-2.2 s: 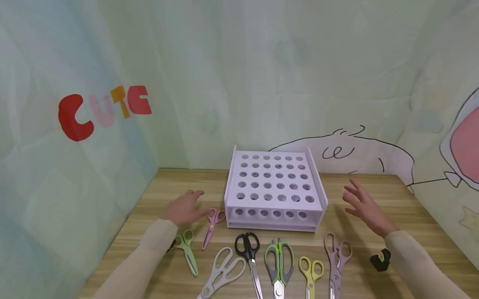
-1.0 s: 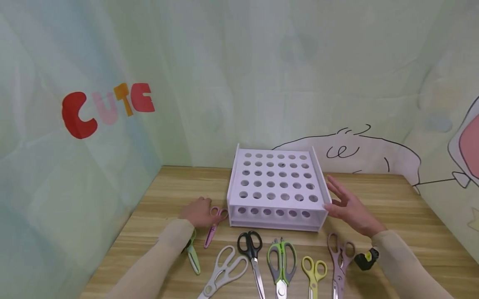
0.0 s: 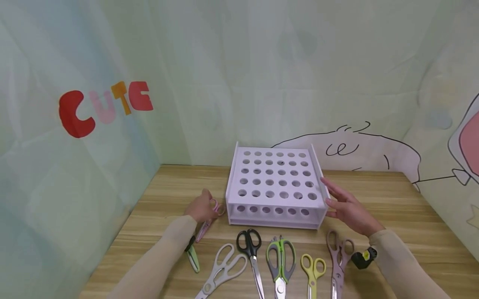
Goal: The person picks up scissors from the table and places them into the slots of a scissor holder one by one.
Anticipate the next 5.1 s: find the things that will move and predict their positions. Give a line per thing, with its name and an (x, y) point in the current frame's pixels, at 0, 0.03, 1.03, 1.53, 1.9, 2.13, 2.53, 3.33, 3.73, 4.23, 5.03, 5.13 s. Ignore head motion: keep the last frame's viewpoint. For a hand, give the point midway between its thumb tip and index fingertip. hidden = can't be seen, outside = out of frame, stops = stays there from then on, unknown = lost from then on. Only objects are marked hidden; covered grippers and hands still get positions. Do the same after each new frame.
small pink scissors: (209, 222) (209, 222) (209, 211) (207, 195) (207, 189) (208, 188) (214, 180) (229, 174) (232, 175) (235, 177) (241, 180) (242, 181)
left hand: (208, 207) (208, 207) (205, 197) (202, 179) (200, 174) (202, 172) (209, 165) (221, 161) (225, 162) (231, 166) (238, 176) (239, 177)

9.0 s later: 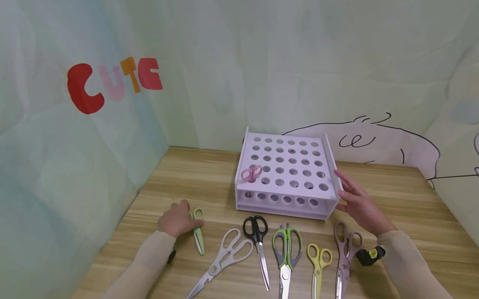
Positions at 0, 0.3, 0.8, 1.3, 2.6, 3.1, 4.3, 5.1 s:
small light green scissors: (197, 230) (199, 228) (198, 228) (196, 224) (202, 201) (206, 191) (238, 177) (258, 166)
left hand: (188, 216) (191, 215) (193, 213) (194, 208) (198, 185) (200, 174) (229, 159) (243, 149)

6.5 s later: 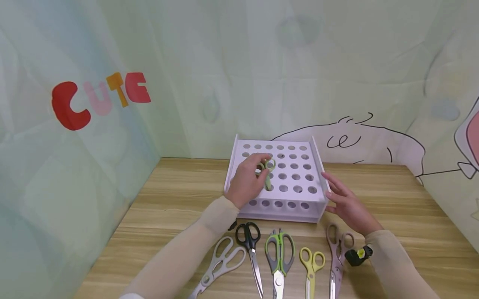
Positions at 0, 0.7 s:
small light green scissors: (267, 174) (269, 183)
left hand: (260, 163) (264, 178)

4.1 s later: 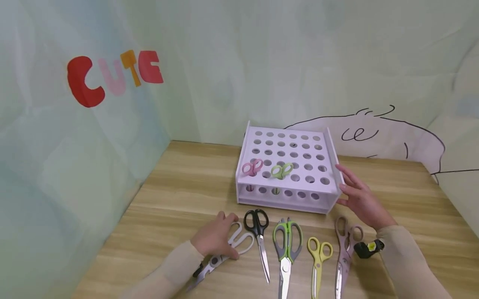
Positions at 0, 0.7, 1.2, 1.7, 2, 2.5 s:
large white scissors: (225, 252) (228, 244) (229, 241) (230, 238) (231, 237) (230, 233)
left hand: (230, 237) (229, 228) (230, 225) (231, 220) (231, 221) (232, 209)

